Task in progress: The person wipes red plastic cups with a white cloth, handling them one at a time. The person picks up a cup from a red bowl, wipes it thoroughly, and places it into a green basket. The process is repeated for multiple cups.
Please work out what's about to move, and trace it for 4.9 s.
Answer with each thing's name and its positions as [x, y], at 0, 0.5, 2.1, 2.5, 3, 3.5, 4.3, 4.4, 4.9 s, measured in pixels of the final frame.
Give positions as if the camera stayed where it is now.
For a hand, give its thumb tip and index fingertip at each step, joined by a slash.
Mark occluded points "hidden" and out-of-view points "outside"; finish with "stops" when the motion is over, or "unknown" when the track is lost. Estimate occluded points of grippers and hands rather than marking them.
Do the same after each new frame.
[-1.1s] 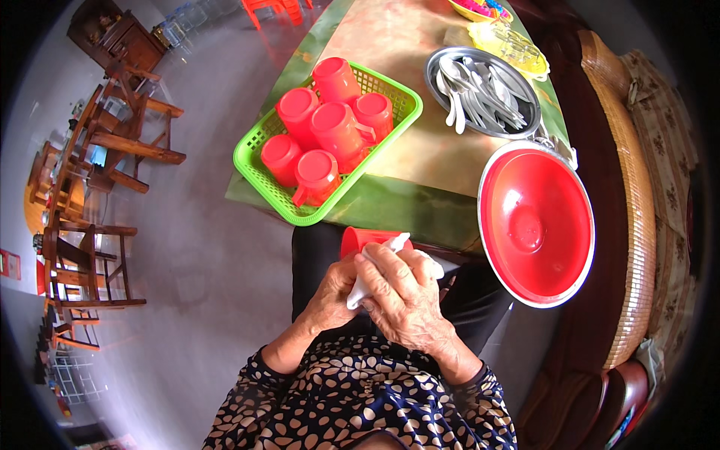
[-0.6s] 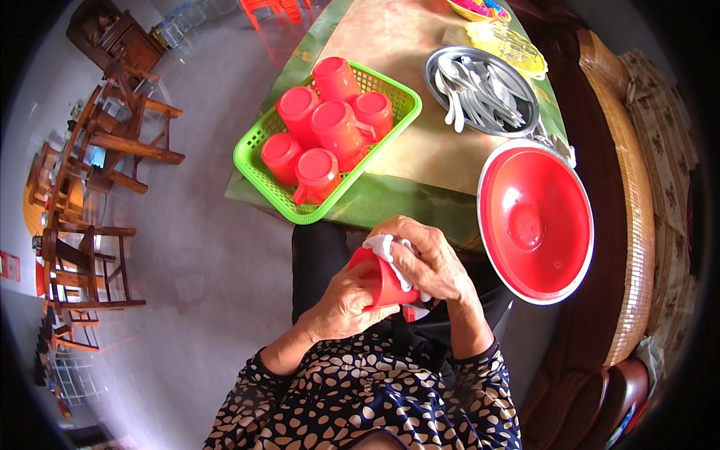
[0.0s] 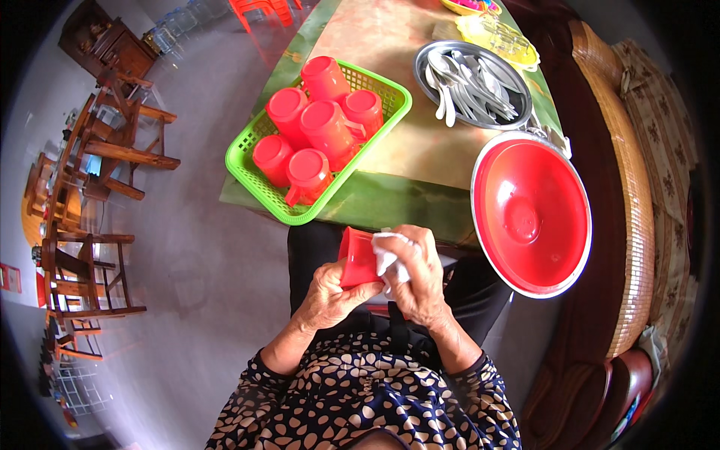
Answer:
red plastic cup: [367, 259] [361, 255] [371, 271] [395, 299] [394, 289] [376, 261] [379, 261] [377, 256] [362, 234]
white cloth: [389, 259] [396, 252] [390, 283] [389, 268] [413, 273] [388, 293] [426, 246] [424, 246] [395, 255]
left hand: [380, 287]/[379, 271] [368, 267]/[370, 244] [392, 305]/[397, 285] [399, 326]/[410, 308] [401, 322]/[411, 303] [392, 303]/[399, 287] [386, 289]/[388, 274] [382, 279]/[384, 264] [351, 245]/[369, 227]
right hand: [385, 270]/[381, 242] [383, 269]/[399, 221] [390, 294]/[378, 268] [386, 265]/[373, 257] [408, 279]/[396, 256] [389, 302]/[382, 277] [423, 250]/[420, 227] [421, 250]/[420, 229] [386, 272]/[386, 241]

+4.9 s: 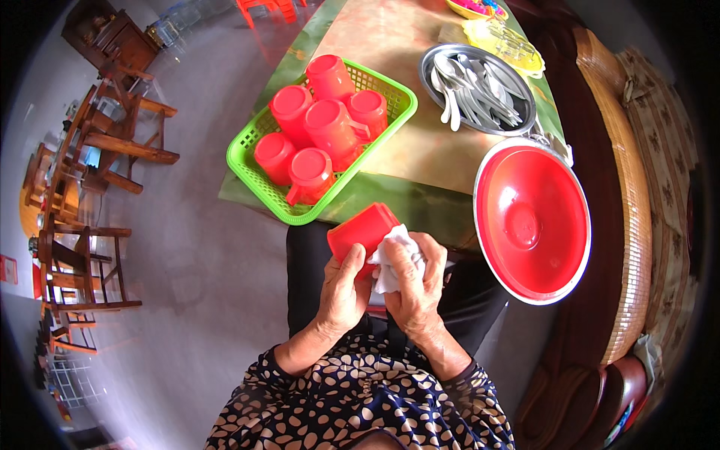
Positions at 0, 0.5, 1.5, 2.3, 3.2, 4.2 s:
red plastic cup: [363, 235] [367, 238] [364, 251] [360, 262] [361, 262] [364, 266]
white cloth: [396, 258] [381, 283] [415, 290] [400, 262] [399, 263] [400, 298]
left hand: [352, 246]/[370, 229] [341, 238]/[372, 233] [369, 301]/[342, 217] [375, 298]/[364, 234] [372, 286]/[363, 239] [375, 303]/[363, 241]
right hand: [386, 274]/[387, 243] [384, 296]/[370, 276] [389, 283]/[397, 267] [394, 288]/[385, 257] [393, 278]/[382, 256] [390, 312]/[382, 285]

